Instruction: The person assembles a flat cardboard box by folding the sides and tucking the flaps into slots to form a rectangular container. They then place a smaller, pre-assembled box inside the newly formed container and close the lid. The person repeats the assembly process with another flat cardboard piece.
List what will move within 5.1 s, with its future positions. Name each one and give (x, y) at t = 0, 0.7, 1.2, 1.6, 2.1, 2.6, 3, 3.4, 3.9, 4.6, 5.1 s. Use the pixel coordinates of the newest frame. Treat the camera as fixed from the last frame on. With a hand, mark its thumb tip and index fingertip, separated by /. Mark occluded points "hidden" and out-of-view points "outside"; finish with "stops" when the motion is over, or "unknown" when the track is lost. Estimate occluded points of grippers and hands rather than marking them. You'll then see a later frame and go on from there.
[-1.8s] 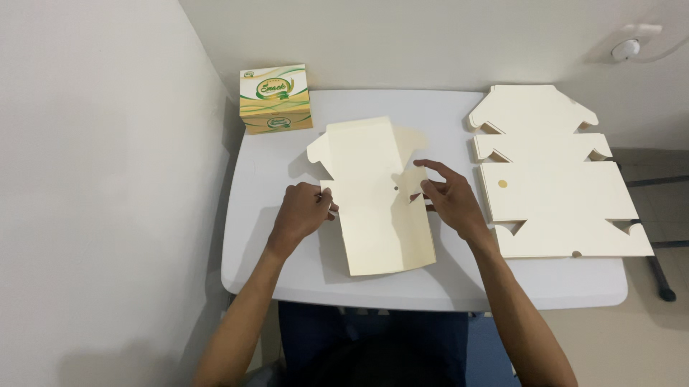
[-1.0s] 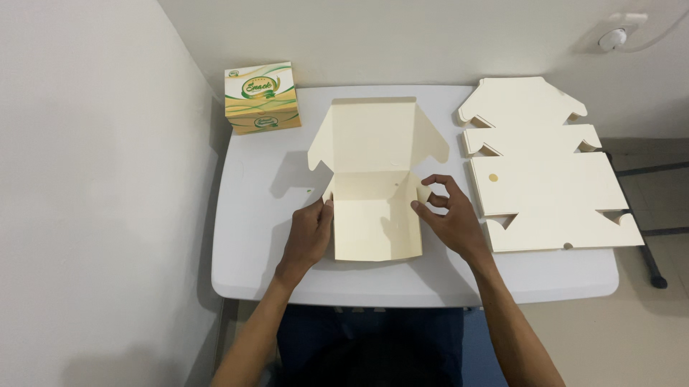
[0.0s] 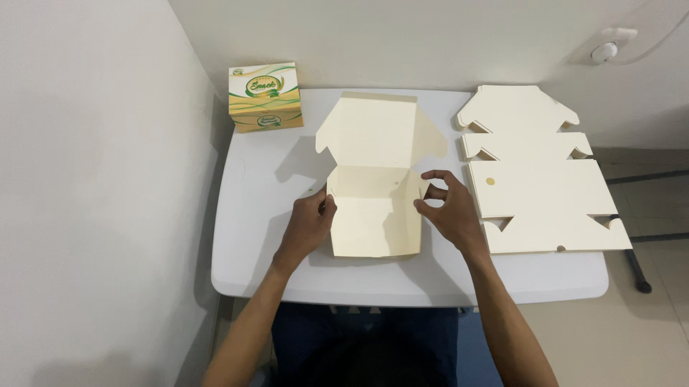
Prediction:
folding cardboard snack box: (376, 192) (400, 176) (405, 176) (402, 171) (405, 157) (403, 151) (397, 148) (397, 143) (390, 149) (369, 125) (361, 129)
left hand: (328, 197)/(333, 203) (370, 149)/(369, 132) (349, 220)/(352, 212) (351, 215)/(355, 208) (356, 198)/(360, 192) (364, 198)/(366, 188) (364, 195)/(365, 187) (376, 201)/(372, 184) (335, 157)/(350, 155) (354, 176)/(361, 166) (361, 172)/(365, 170)
right hand: (420, 209)/(425, 181) (400, 216)/(396, 214) (391, 213)/(379, 200) (385, 208)/(370, 196) (388, 192)/(378, 182) (386, 190)/(381, 184) (386, 193)/(386, 193) (391, 182)/(399, 187) (416, 175)/(404, 173) (395, 179)/(387, 172) (391, 178)/(386, 176)

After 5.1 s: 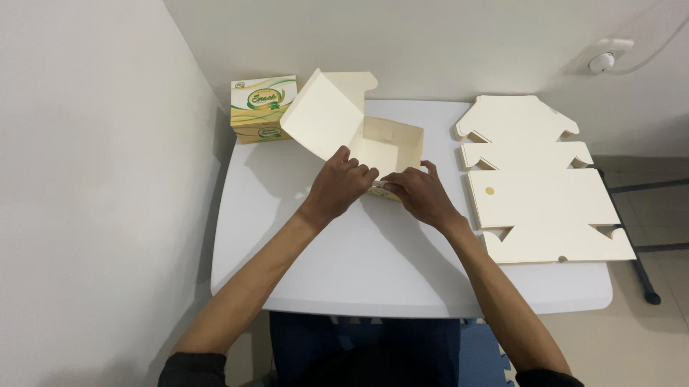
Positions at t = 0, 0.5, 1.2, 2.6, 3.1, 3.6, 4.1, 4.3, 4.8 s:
folding cardboard snack box: (361, 140) (360, 145) (364, 140) (364, 141) (373, 140) (382, 153) (384, 157) stops
left hand: (360, 182)/(364, 180) (364, 188)/(373, 165) (365, 185)/(373, 173) (375, 179)/(371, 181) (355, 180)/(359, 181) (353, 186)/(360, 185) (342, 176)/(351, 170) (312, 161)/(323, 164) (334, 131)/(338, 115)
right hand: (390, 188)/(386, 186) (389, 188)/(389, 187) (390, 185)/(389, 183) (387, 185)/(390, 179) (378, 200)/(383, 193) (420, 164)/(423, 149) (421, 179)/(421, 176) (451, 143)/(451, 142) (446, 128)/(433, 119)

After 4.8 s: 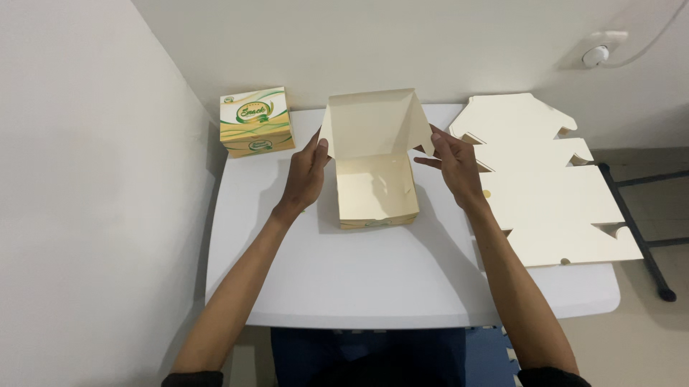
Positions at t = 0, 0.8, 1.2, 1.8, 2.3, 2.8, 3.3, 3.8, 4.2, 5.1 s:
folding cardboard snack box: (375, 168) (376, 186) (377, 195) (372, 194) (369, 194) (376, 192) stops
left hand: (321, 142)/(326, 124) (322, 172)/(325, 152) (323, 188)/(326, 166) (321, 191)/(326, 166) (325, 188)/(328, 165) (333, 193)/(334, 169) (330, 200)/(331, 174) (347, 199)/(333, 165) (359, 214)/(342, 172) (356, 218)/(358, 187)
right hand: (434, 133)/(422, 124) (426, 185)/(421, 143) (420, 191)/(419, 156) (412, 199)/(411, 171) (417, 177)/(410, 168) (423, 180)/(415, 163) (421, 188)/(417, 164) (410, 185)/(410, 164) (398, 217)/(398, 177) (402, 219)/(392, 198)

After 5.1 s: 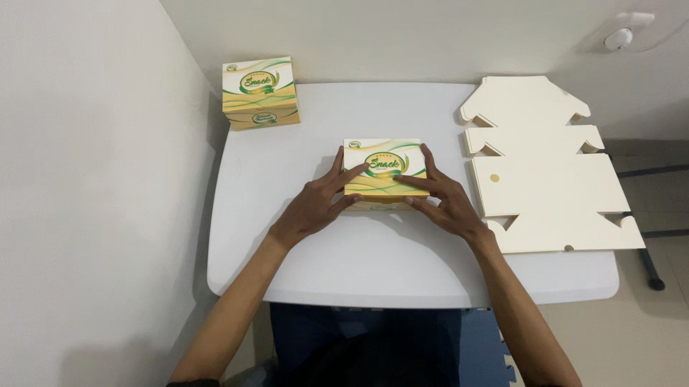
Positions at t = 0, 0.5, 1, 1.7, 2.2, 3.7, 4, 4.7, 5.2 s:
left hand: (363, 198)/(366, 166) (362, 197)/(368, 171) (355, 199)/(369, 178) (356, 196)/(372, 177) (352, 204)/(361, 175) (352, 203)/(357, 189) (353, 203)/(359, 191) (353, 203)/(354, 189) (353, 198)/(363, 184)
right hand: (409, 201)/(400, 179) (407, 204)/(396, 184) (409, 202)/(399, 182) (402, 200)/(392, 179) (390, 198)/(390, 177) (358, 193)/(347, 186) (358, 194)/(346, 187) (361, 195)/(346, 185) (385, 194)/(376, 181)

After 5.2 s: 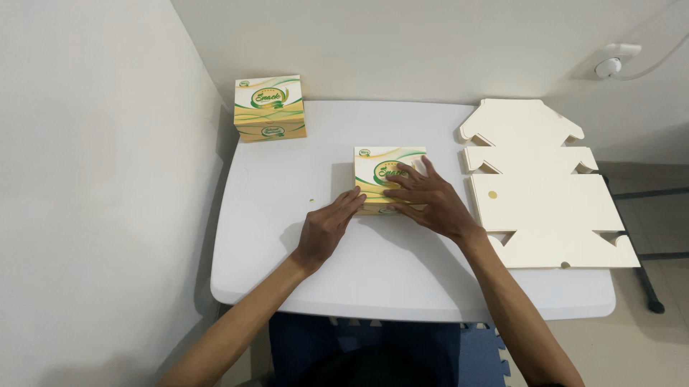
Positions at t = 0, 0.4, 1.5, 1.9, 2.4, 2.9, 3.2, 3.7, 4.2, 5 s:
folding cardboard snack box: (391, 180) (392, 179) (392, 180) (393, 179) (393, 177) (394, 180) (393, 179) (332, 106) (261, 79) (274, 106)
left hand: (358, 209)/(368, 196) (356, 211)/(370, 201) (361, 213)/(372, 203) (385, 166)/(374, 140) (380, 169)/(373, 141) (368, 169)/(359, 142) (369, 164)/(351, 138) (309, 90)/(292, 82) (242, 65)/(231, 63) (379, 181)/(369, 151)
right hand: (388, 206)/(380, 194) (399, 207)/(392, 199) (403, 207)/(395, 197) (421, 154)/(425, 139) (420, 158)/(425, 137) (421, 164)/(425, 139) (421, 160)/(426, 136) (420, 118)/(421, 106) (389, 152)/(390, 138) (471, 193)/(507, 184)

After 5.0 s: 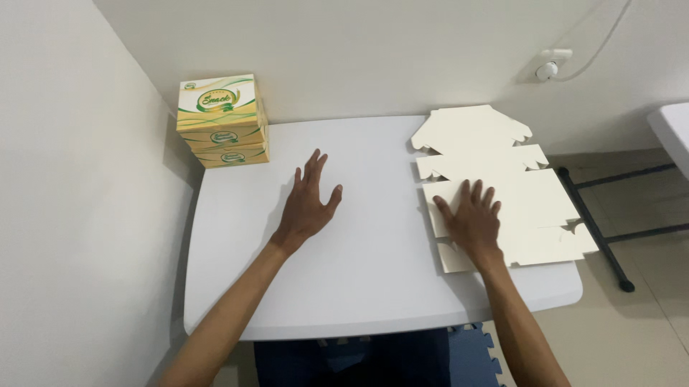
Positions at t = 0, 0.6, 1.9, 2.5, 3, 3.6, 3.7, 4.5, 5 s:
flat cream cardboard box blank: (495, 191) (409, 201) (362, 212) (356, 214) stops
left hand: (339, 187)/(326, 157) (359, 214)/(340, 186) (316, 201)/(289, 195) (308, 199)/(300, 188) (315, 219)/(295, 190) (313, 232)/(297, 189) (312, 234)/(294, 187) (304, 244)/(308, 238) (315, 261)/(320, 241)
right hand: (435, 194)/(467, 184) (359, 223)/(370, 205) (398, 224)/(402, 198) (407, 213)/(413, 190) (410, 209)/(408, 187) (408, 208)/(410, 190) (408, 208)/(410, 190) (393, 243)/(393, 221) (402, 258)/(395, 237)

